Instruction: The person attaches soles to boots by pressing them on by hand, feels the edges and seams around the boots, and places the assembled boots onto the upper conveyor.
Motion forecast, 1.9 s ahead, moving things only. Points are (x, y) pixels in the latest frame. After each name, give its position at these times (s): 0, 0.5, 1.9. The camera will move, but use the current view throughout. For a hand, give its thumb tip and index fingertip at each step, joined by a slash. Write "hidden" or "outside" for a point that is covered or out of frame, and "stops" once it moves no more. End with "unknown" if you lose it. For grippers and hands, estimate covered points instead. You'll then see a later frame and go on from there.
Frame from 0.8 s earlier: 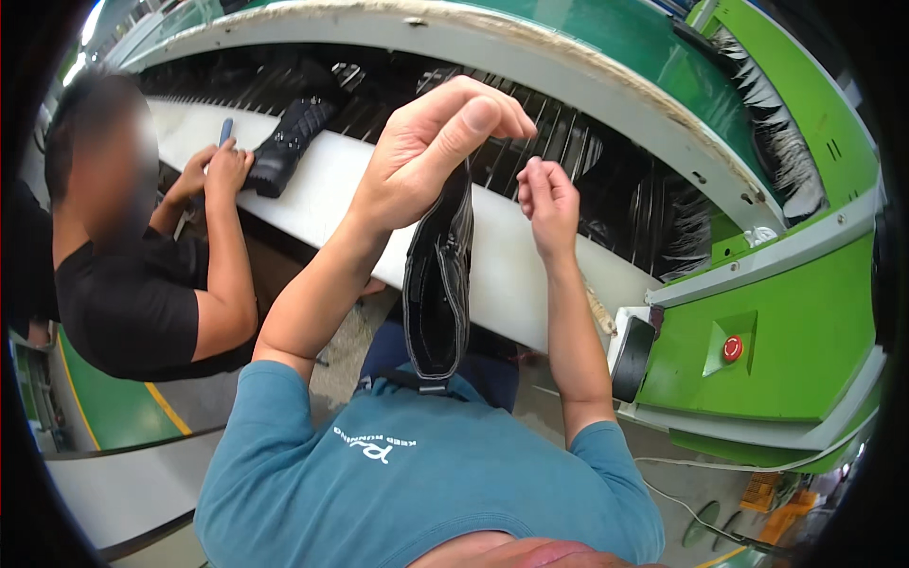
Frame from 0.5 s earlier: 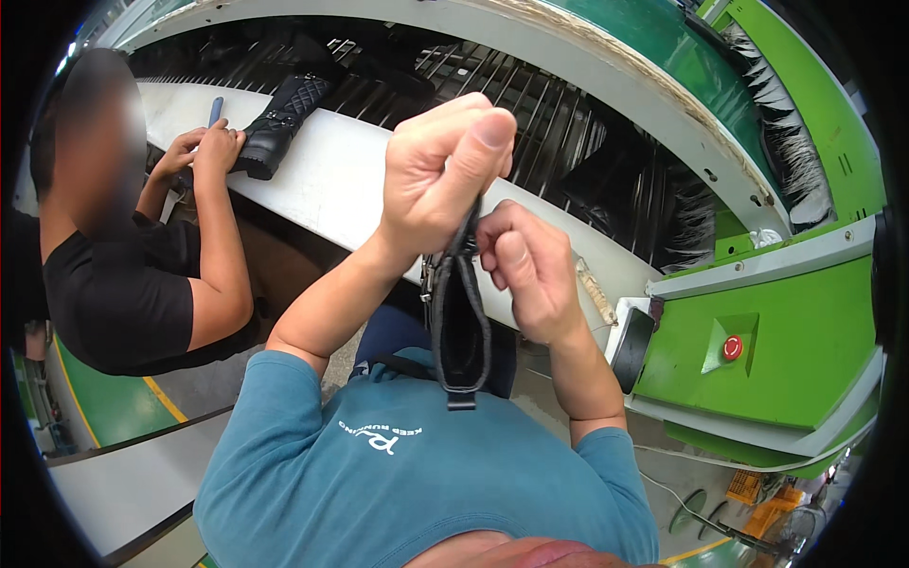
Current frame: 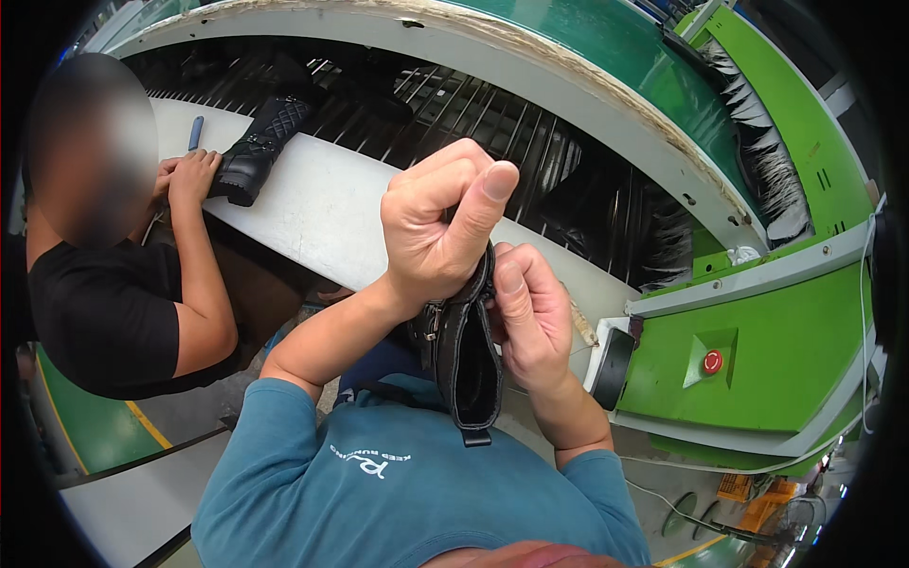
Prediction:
left hand: (498, 171)/(479, 222) (494, 152)/(479, 219) (752, 200)/(744, 145)
right hand: (498, 271)/(484, 291) (476, 272)/(467, 295) (499, 322)/(500, 322)

